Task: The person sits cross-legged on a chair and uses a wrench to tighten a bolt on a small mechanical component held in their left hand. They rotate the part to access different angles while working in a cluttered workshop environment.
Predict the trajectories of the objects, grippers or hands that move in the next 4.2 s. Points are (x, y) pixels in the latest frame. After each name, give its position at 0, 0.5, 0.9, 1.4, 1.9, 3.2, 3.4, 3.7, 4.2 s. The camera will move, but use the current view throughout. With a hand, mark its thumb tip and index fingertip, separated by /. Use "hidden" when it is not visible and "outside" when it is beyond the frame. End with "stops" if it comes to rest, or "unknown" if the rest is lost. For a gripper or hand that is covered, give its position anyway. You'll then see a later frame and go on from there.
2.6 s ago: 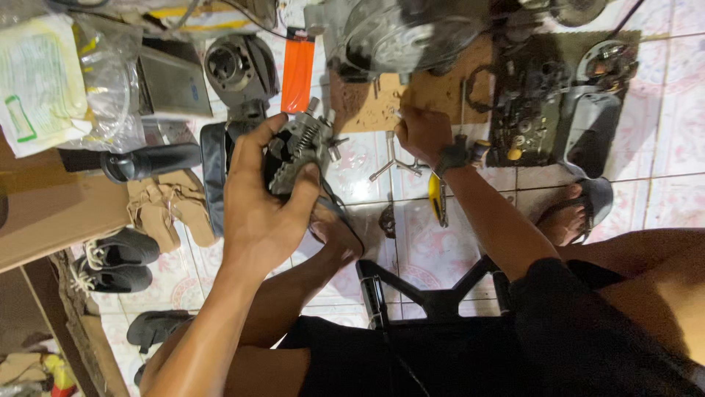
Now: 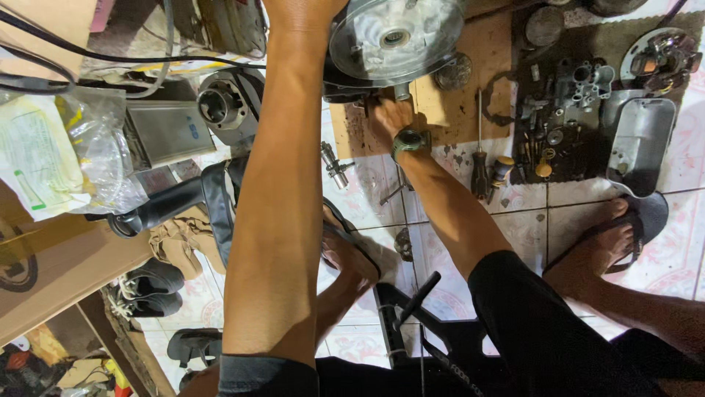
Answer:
small metal mechanical assembly with spring: hidden hidden hidden outside outside (386, 231) (374, 236) stops
small silver wrench: hidden (413, 141) (472, 133) (510, 130) (506, 118) (466, 80) (450, 53) (443, 45) (442, 42)
right hand: (411, 106)/(399, 103) (399, 140)/(399, 132) (459, 147)/(448, 152) (478, 143)/(492, 146) (467, 130)/(462, 115) (424, 85)/(434, 70) (402, 50)/(414, 35) (402, 44)/(409, 37) (402, 42)/(409, 31)

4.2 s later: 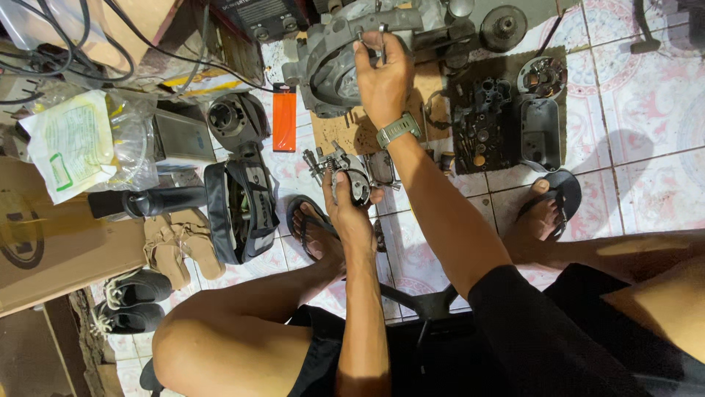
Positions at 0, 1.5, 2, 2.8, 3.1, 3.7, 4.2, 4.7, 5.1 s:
small metal mechanical assembly with spring: (346, 179) (402, 169) (397, 165) (381, 183) (391, 179) (395, 180) (394, 200) (379, 189) (381, 186)
small silver wrench: (383, 46) (470, 28) (510, 85) (465, 158) (467, 156) (472, 151) (468, 161) (484, 139) (464, 149)
left hand: (340, 176)/(332, 165) (385, 163)/(386, 140) (403, 166)/(374, 116) (403, 185)/(374, 147) (415, 186)/(379, 149) (418, 183)/(390, 152) (393, 196)/(401, 176) (374, 191)/(373, 154) (408, 196)/(358, 146)
right hand: (360, 46)/(364, 41) (473, 44)/(470, 87) (517, 106)/(514, 62) (464, 162)/(427, 139) (468, 164)/(438, 144) (479, 165)/(445, 155) (476, 179)/(435, 161) (494, 148)/(457, 135) (468, 169)/(435, 144)

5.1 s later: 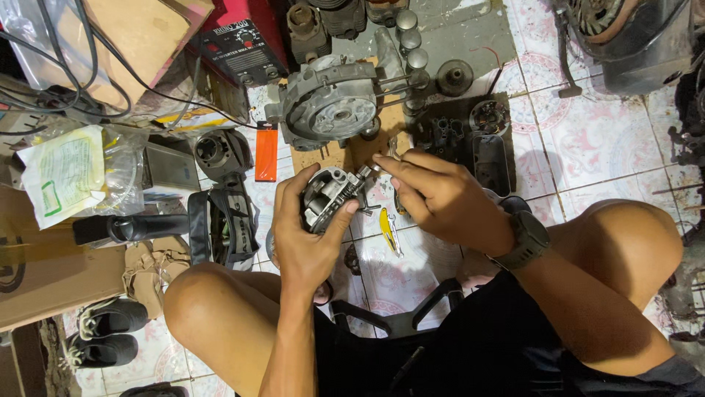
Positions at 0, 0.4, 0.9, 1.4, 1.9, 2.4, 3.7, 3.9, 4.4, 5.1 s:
small metal mechanical assembly with spring: (333, 196) (338, 196) (321, 191) (327, 204) (326, 205) (306, 200) (310, 194) (311, 194) (310, 190) (312, 187)
small silver wrench: (392, 165) (394, 162) (392, 182) (386, 189) (383, 189) (385, 177) (390, 224) (392, 224) (392, 223) (380, 222)
left hand: (355, 204)/(313, 165) (360, 204)/(317, 165) (330, 195)/(290, 173) (326, 198)/(305, 183) (328, 196)/(318, 191) (306, 190)/(292, 188) (321, 198)/(287, 173) (323, 205)/(288, 172) (313, 200)/(279, 163) (317, 197)/(294, 171)
right hand: (396, 181)/(371, 162) (392, 186)/(368, 162) (395, 190)/(371, 175) (398, 191)/(383, 179) (385, 185)/(371, 175) (389, 195)/(374, 185) (386, 212)/(365, 218) (379, 212)/(359, 215) (380, 208)/(360, 214) (377, 213)/(366, 209)

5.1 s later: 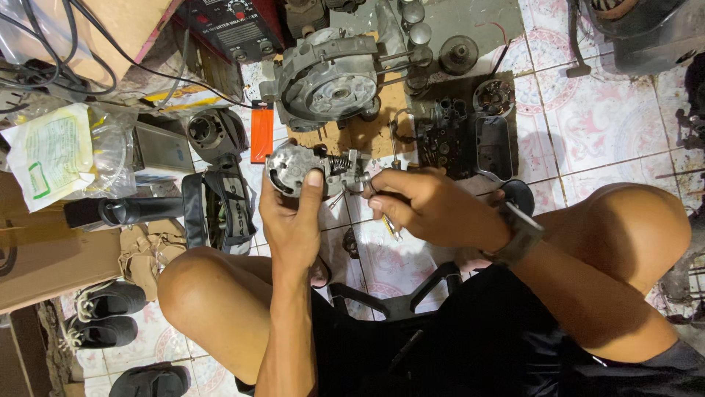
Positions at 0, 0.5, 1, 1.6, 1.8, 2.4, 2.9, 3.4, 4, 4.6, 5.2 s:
small silver wrench: (381, 207) (379, 176) (389, 216) (375, 187) (383, 183) (392, 213) (392, 215) (380, 173) (390, 215) (392, 214) (383, 168)
left hand: (315, 181)/(291, 154) (299, 168)/(295, 165) (312, 175)/(283, 144) (318, 176)/(305, 162) (322, 173)/(313, 164) (307, 171)/(292, 153) (312, 178)/(281, 142) (316, 176)/(304, 158) (312, 177)/(281, 143) (321, 184)/(282, 142) (315, 176)/(297, 151)
right hand: (378, 198)/(366, 194) (378, 180)/(371, 186) (368, 199)/(372, 222) (369, 197)/(365, 195) (371, 184)/(360, 169) (377, 198)/(378, 218) (370, 198)/(377, 225) (377, 176)/(365, 165) (376, 199)/(369, 221) (371, 194)/(374, 227) (380, 178)/(375, 177)

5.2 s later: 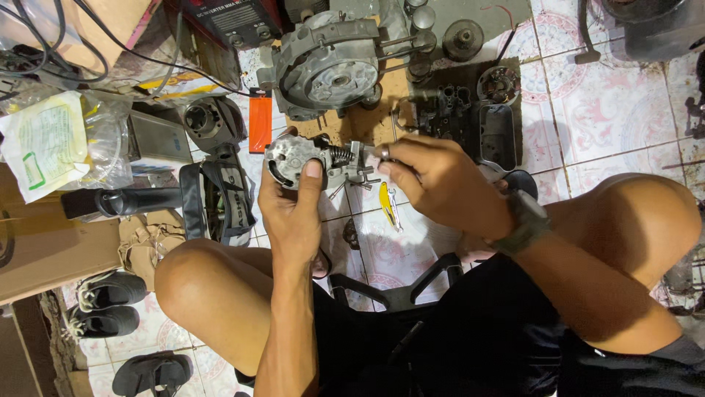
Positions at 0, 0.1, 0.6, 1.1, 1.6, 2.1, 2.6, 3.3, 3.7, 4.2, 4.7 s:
small silver wrench: (386, 158) (392, 195) (397, 207) (383, 168) (394, 203) (398, 203) (400, 206) (387, 149) (396, 202) (400, 206) (402, 204)
left hand: (314, 166)/(295, 140) (314, 165)/(288, 133) (316, 171)/(284, 133) (322, 165)/(306, 144) (313, 166)/(283, 131) (313, 172)/(278, 130) (324, 175)/(284, 129) (306, 164)/(289, 137) (308, 171)/(273, 131) (311, 174)/(273, 131) (325, 178)/(285, 130)
right hand: (382, 168)/(376, 167) (384, 179)/(382, 195) (375, 187)/(387, 225) (380, 168)/(367, 160) (388, 185)/(373, 190) (383, 180)/(369, 201) (383, 183)/(367, 201) (384, 162)/(377, 164) (387, 187)/(367, 178) (382, 182)/(386, 215) (384, 178)/(397, 216)

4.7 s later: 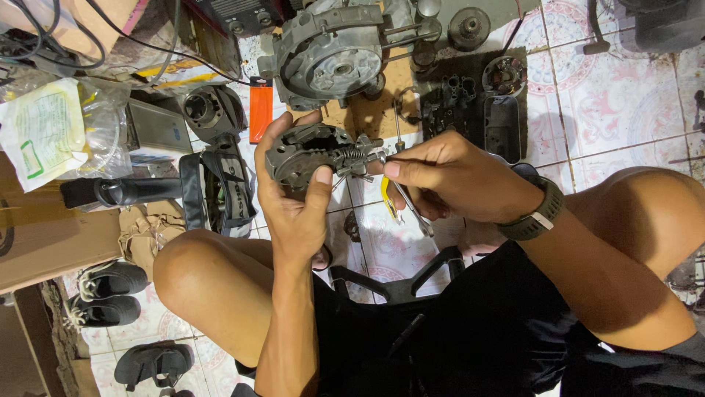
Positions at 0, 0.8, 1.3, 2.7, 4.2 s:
small silver wrench: (405, 196) (401, 201) (383, 162) (384, 166) (386, 167)
left hand: (327, 169)/(286, 119) (331, 177)/(291, 124) (315, 154)/(304, 137) (315, 160)/(287, 121) (318, 162)/(290, 123)
right hand: (388, 169)/(400, 208) (380, 174)/(385, 205) (385, 159)/(372, 148) (382, 174)/(368, 163) (383, 172)/(367, 161)

